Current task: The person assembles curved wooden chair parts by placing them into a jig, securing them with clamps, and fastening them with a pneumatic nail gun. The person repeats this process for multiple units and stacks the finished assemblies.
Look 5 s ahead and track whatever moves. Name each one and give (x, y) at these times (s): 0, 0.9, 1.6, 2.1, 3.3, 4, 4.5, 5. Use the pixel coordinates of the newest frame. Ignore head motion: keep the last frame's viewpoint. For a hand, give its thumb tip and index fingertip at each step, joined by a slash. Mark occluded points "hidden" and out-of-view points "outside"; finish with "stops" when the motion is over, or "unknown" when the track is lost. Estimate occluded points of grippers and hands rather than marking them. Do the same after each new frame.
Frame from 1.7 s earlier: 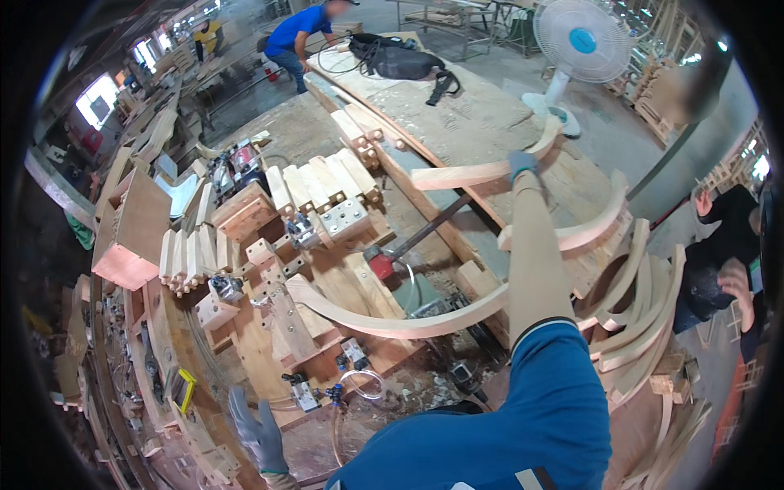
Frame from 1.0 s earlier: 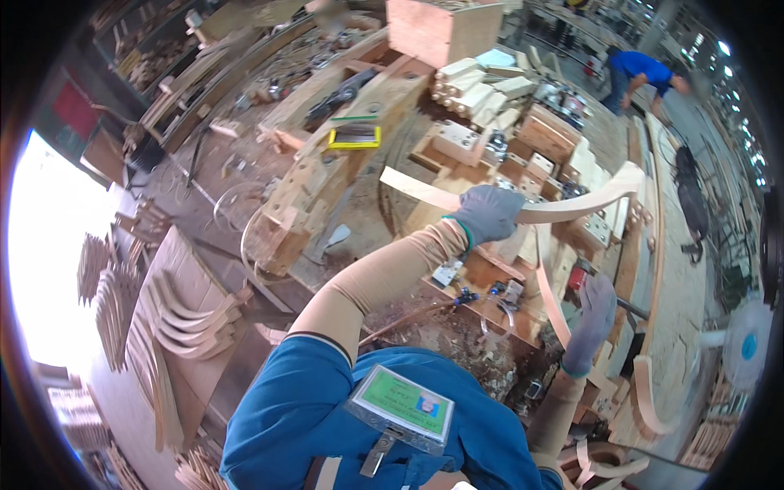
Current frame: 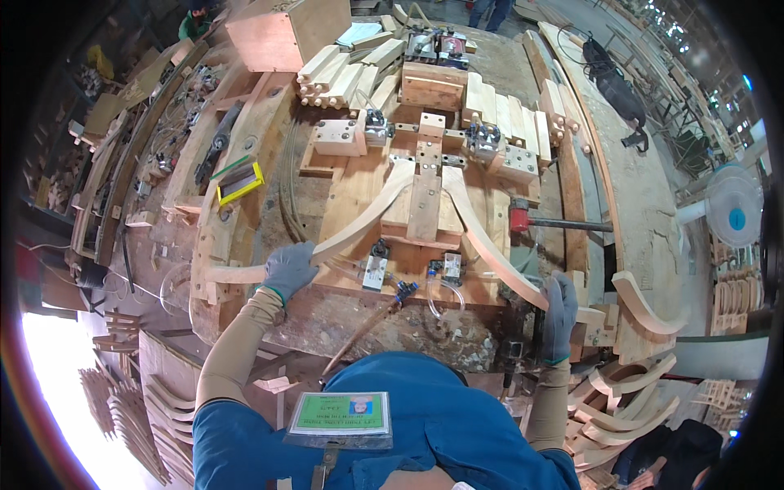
short wooden block with dowel: (318, 64) (322, 56) (350, 59) (418, 106) (412, 116) (411, 131) stops
short wooden block with dowel: (541, 135) (540, 128) (546, 121) (463, 117) (452, 120) (454, 138) stops
left hand: (317, 267)/(307, 256) (345, 78)/(338, 81) (337, 65)/(343, 68) (413, 130)/(401, 125) (417, 145)/(401, 138) (379, 238)/(378, 232) (390, 254)/(382, 253) (390, 245)/(379, 247)
right hand: (553, 282)/(551, 273) (540, 147)/(542, 147) (567, 140)/(560, 131) (457, 141)/(471, 128) (440, 158)/(456, 148) (448, 286)/(458, 290) (448, 267)/(455, 268) (449, 271)/(451, 265)

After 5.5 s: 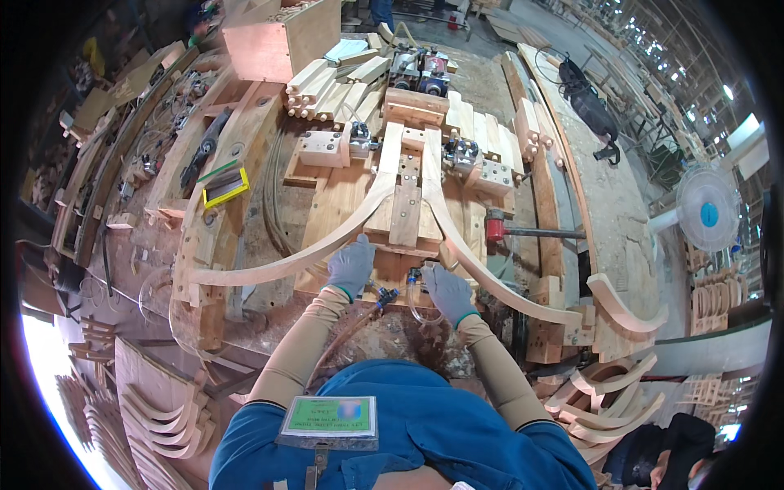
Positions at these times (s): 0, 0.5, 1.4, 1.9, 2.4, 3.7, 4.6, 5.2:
red-headed mallet: (514, 230) (514, 230) (537, 69) (469, 137) (514, 128) (446, 102) (495, 225) (495, 225)
pneumatic nail gun: hidden hidden (507, 338) (507, 338) (507, 338) (507, 338) (497, 345) (483, 224)
left hand: (372, 247)/(361, 247) (372, 257)/(360, 254) (447, 290)/(438, 274) (443, 294)/(436, 291) (449, 301)/(437, 296) (440, 302)/(438, 290) (438, 287)/(437, 280) (313, 279)/(295, 266)
right hand: (426, 278)/(428, 273) (427, 279)/(433, 267) (559, 118)/(552, 128) (481, 163)/(486, 169) (501, 186)/(494, 178) (462, 160)/(475, 162) (480, 343)/(490, 346) (492, 227)/(483, 245)

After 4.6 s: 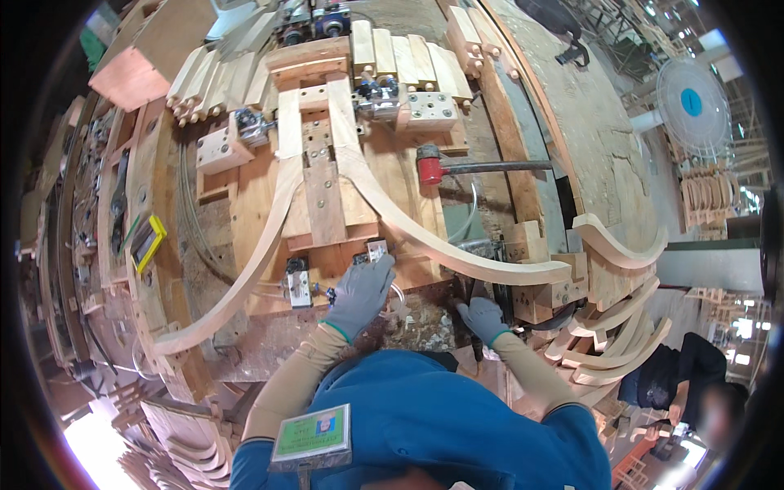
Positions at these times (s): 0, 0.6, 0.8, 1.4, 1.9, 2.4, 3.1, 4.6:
pneumatic nail gun: (478, 309) (414, 211) (397, 172) (382, 151) (305, 158) (309, 169) (460, 312) (463, 308)
left hand: (389, 275)/(387, 266) (259, 304)/(238, 296) (259, 302)/(237, 294) (260, 299)/(234, 291) (261, 298)/(234, 287) (262, 298)/(236, 288) (255, 284)/(235, 285) (297, 261)/(295, 255)
right hand: (459, 309)/(472, 307) (423, 217)/(421, 234) (407, 143)/(395, 175) (387, 119)/(372, 148) (310, 132)/(309, 160) (310, 148)/(314, 174) (451, 336)/(469, 299) (389, 288)/(386, 270)

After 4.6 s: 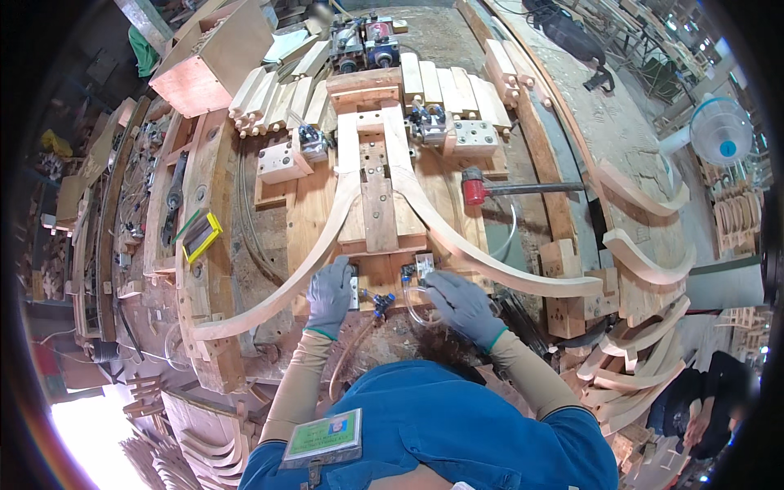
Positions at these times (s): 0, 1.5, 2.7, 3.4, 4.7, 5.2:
curved wooden chair leg: (478, 260) (478, 349) (255, 477) (245, 478) hidden hidden
curved wooden chair leg: (294, 285) (173, 463) outside outside hidden hidden
short wooden block with dowel: (348, 142) (64, 148) outside hidden hidden hidden
short wooden block with dowel: (397, 137) (201, 46) (207, 468) hidden hidden hidden
left hand: (349, 266)/(346, 260) (153, 418)/(177, 411) outside (250, 488)/(235, 485) (319, 300)/(315, 277) (617, 215)/(628, 196)
right hand: (434, 293)/(431, 276) (546, 318)/(469, 333) (252, 475)/(237, 466) (269, 483)/(257, 475) (622, 306)/(627, 305) (659, 260)/(653, 267)

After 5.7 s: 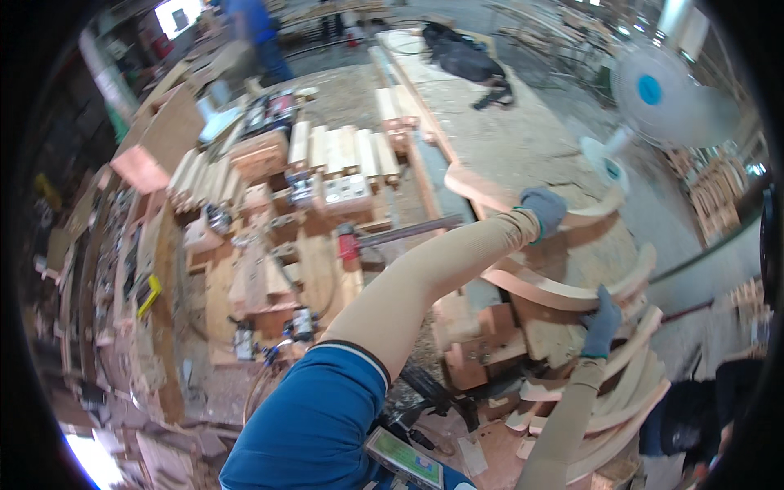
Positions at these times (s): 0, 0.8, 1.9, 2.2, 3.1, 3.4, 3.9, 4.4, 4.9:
curved wooden chair leg: (578, 298) (588, 283) (340, 288) (343, 304) (321, 289) (305, 287) stops
curved wooden chair leg: (533, 208) (195, 318) (207, 325) (206, 329) (207, 321) (214, 317) stops
short wooden block with dowel: hidden (175, 173) (175, 173) (175, 173) (175, 173) (175, 173) (179, 168) (169, 168) (229, 191)
short wooden block with dowel: hidden hidden hidden (299, 144) (299, 144) (299, 144) (302, 135) (292, 139) (272, 181)
left hand: (547, 215)/(547, 212) (200, 333)/(190, 327) (199, 345)/(190, 340) (204, 347)/(194, 343) (233, 316)/(229, 292) (185, 229)/(187, 225) (178, 176)/(177, 177) (168, 169)/(172, 166) (242, 214)/(238, 207)
right hand: (604, 288)/(597, 294) (619, 257)/(621, 235) (335, 290)/(343, 279) (349, 312)/(355, 299) (310, 285)/(310, 271) (300, 167)/(310, 158) (303, 157)/(314, 144) (295, 136)/(299, 138) (279, 206)/(292, 196)

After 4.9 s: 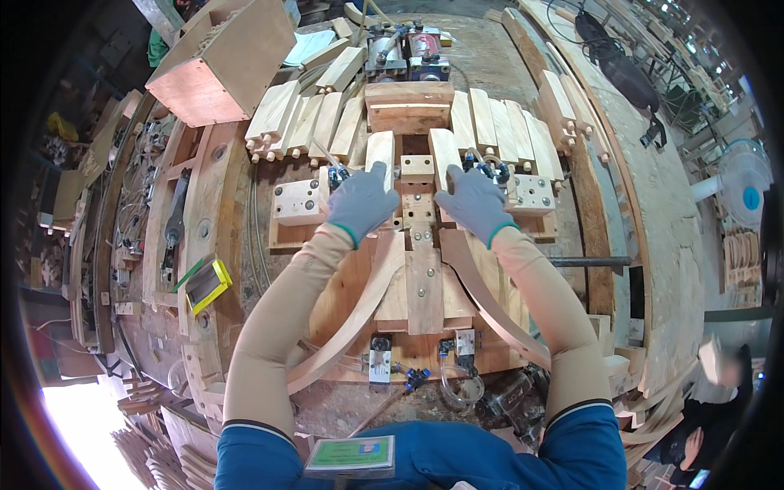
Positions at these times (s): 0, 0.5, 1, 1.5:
curved wooden chair leg: (492, 312) (492, 312) (498, 318) (526, 332)
curved wooden chair leg: (343, 337) (343, 337) (336, 341) (314, 363)
short wooden block with dowel: (380, 159) (386, 161) (388, 181) (388, 181)
short wooden block with dowel: (446, 159) (442, 163) (445, 181) (445, 181)
left hand: (390, 194)/(374, 178) (401, 196)/(381, 179) (390, 246)/(392, 239) (390, 368)/(387, 362)
right hand: (447, 194)/(460, 182) (436, 201)/(449, 187) (446, 245)/(456, 243) (453, 338)/(456, 334)

